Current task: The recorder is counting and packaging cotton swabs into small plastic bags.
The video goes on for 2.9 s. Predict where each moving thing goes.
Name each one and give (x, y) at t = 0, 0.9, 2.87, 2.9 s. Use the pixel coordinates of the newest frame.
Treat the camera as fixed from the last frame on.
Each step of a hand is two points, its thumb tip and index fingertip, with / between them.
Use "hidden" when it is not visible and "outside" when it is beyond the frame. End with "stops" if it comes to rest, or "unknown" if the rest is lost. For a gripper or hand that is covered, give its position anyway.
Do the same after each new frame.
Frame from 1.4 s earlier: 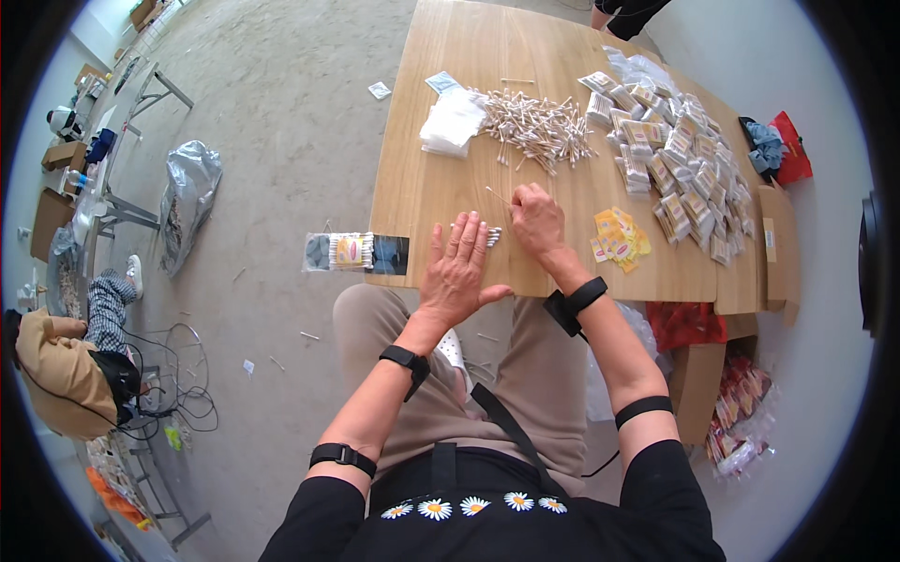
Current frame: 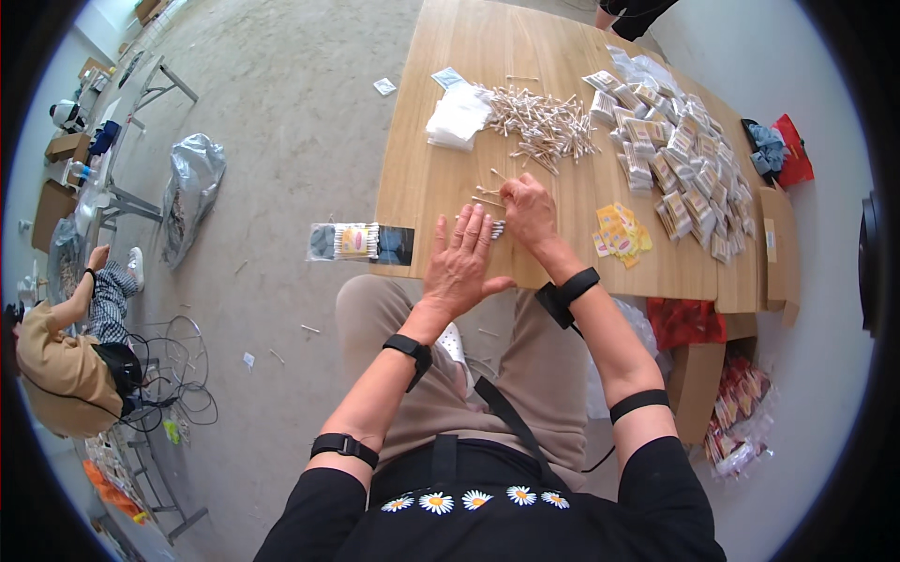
small bunch of cotton swabs: (494, 195) (500, 193) (494, 228) (494, 228)
right hand: (508, 194)/(505, 195) (515, 192)/(512, 194) (538, 178)/(541, 173) (537, 178)/(540, 172)

